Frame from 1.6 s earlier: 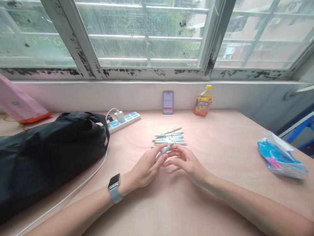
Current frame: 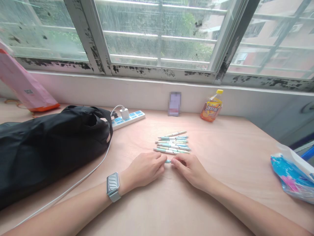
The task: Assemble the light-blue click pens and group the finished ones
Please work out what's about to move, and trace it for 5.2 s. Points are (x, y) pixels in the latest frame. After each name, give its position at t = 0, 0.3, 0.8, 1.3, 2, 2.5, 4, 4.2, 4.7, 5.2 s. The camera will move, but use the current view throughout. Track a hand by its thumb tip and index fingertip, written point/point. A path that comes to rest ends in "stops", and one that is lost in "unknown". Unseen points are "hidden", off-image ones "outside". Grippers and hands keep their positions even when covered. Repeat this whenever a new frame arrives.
light-blue click pen: (167, 161) (164, 157) (160, 156) (159, 158) (160, 159) (164, 162) (166, 165) (165, 163) (164, 160) (165, 159)
left hand: (160, 163)/(159, 168) (161, 158)/(158, 163) (160, 159)/(165, 158) (161, 161)/(165, 160) (163, 160)/(163, 162) (165, 161)/(164, 166) (167, 165)/(165, 168) (169, 164)/(165, 164) (164, 161)/(167, 161) (164, 162)/(168, 160)
right hand: (173, 158)/(174, 167) (176, 157)/(177, 160) (180, 153)/(183, 155) (179, 156)/(181, 159) (174, 162)/(173, 164) (173, 162)/(172, 164) (170, 164)/(172, 167) (172, 161)/(173, 164) (174, 158)/(174, 160) (172, 160)/(172, 161)

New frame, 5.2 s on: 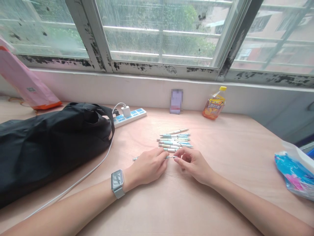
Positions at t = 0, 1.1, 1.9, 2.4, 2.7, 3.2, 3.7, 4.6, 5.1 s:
light-blue click pen: (167, 157) (170, 156) (171, 154) (171, 155) (172, 154) (170, 153) (170, 154) (171, 155) (212, 149)
left hand: (166, 159)/(170, 158) (164, 159)/(165, 160) (163, 157)/(166, 159) (164, 157)/(164, 159) (166, 156)/(165, 157) (165, 156)/(161, 159) (166, 156)/(161, 159) (167, 158)/(164, 160) (163, 154)/(162, 149)
right hand: (174, 158)/(174, 159) (177, 152)/(178, 162) (177, 152)/(183, 163) (180, 151)/(184, 168) (183, 150)/(183, 166) (181, 151)/(184, 160) (179, 153)/(182, 159) (178, 152)/(183, 162) (204, 125)/(201, 132)

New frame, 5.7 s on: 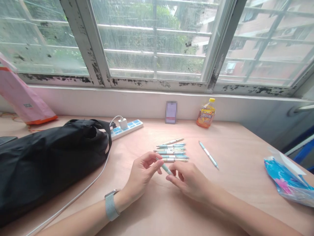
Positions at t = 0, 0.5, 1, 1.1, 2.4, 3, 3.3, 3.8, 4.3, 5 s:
mint-green click pen: (168, 170) (174, 171) (170, 167) (171, 166) (169, 170) (160, 166) (163, 168) stops
left hand: (165, 160)/(163, 160) (167, 176)/(173, 170) (161, 171)/(168, 170) (163, 172)/(169, 170) (164, 172)/(170, 170) (158, 168)/(158, 172) (165, 171)/(164, 169) (164, 170)/(161, 174) (163, 170)/(163, 175) (166, 171)/(162, 171)
right hand: (167, 176)/(169, 178) (172, 163)/(180, 172) (173, 161)/(180, 176) (173, 161)/(180, 177) (172, 167)/(174, 175) (177, 164)/(177, 164) (173, 166)/(171, 168) (178, 157)/(179, 157) (171, 169)/(171, 170) (173, 168)/(172, 169)

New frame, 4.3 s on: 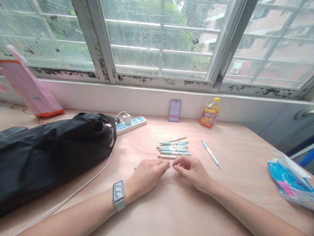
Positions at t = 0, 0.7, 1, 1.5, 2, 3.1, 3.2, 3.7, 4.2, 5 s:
mint-green click pen: (165, 165) (164, 165) (165, 164) (166, 165) (168, 163) (170, 161) (170, 161) (171, 162) (172, 163) (174, 164)
left hand: (165, 166)/(165, 171) (168, 167)/(164, 167) (168, 166)/(165, 168) (167, 166)/(165, 170) (165, 168)/(173, 161) (159, 166)/(172, 157) (159, 166)/(172, 157) (161, 167)/(172, 162) (164, 168)/(175, 162) (169, 168)/(175, 161)
right hand: (173, 165)/(173, 166) (175, 164)/(175, 165) (175, 163)/(174, 164) (176, 163)/(175, 164) (175, 163)/(174, 164) (175, 159)/(178, 171) (175, 160)/(178, 172) (175, 160)/(179, 174) (174, 162)/(177, 169) (181, 154)/(186, 171)

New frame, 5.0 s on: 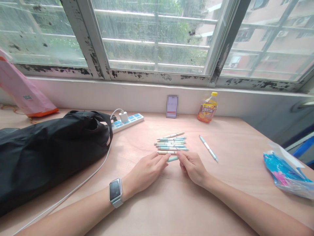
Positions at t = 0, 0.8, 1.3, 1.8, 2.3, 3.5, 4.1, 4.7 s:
mint-green click pen: (171, 159) (195, 145) (200, 143) (205, 150) stops
cream click pen: (170, 152) (170, 152) (170, 152) (182, 156) (168, 158) (168, 163) (167, 161) (166, 159)
left hand: (167, 164)/(172, 156) (164, 165)/(162, 169) (159, 156)/(159, 151) (166, 162)/(166, 150) (161, 160)/(165, 161) (165, 164)/(162, 167) (165, 163)/(160, 167) (165, 161)/(160, 166)
right hand: (178, 149)/(184, 166) (198, 132)/(202, 139) (193, 138)/(191, 140) (171, 158)/(172, 161) (175, 152)/(182, 165) (174, 162)/(172, 163) (174, 160)/(175, 162) (178, 157)/(179, 160)

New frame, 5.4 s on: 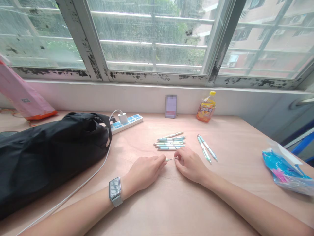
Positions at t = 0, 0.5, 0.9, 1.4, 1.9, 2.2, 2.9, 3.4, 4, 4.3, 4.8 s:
thin pen refill: (170, 159) (171, 158) (174, 156) (175, 151) (172, 156) (172, 155) (170, 157) (170, 157) (170, 157) (170, 157) hidden
left hand: (165, 162)/(160, 166) (165, 161)/(160, 166) (163, 160)/(159, 165) (161, 160)/(168, 154) (161, 161)/(169, 155) (161, 161)/(169, 155) (161, 162)/(168, 156) (162, 161)/(162, 164) (162, 162)/(161, 165) (162, 162)/(162, 164) (162, 163)/(164, 164)
right hand: (178, 158)/(176, 159) (180, 154)/(181, 158) (182, 151)/(183, 155) (182, 149)/(184, 153) (177, 155)/(176, 158) (178, 154)/(178, 157) (175, 155)/(174, 158) (174, 156)/(173, 158) (176, 157)/(174, 160) (175, 156)/(172, 156) (171, 157)/(170, 160)

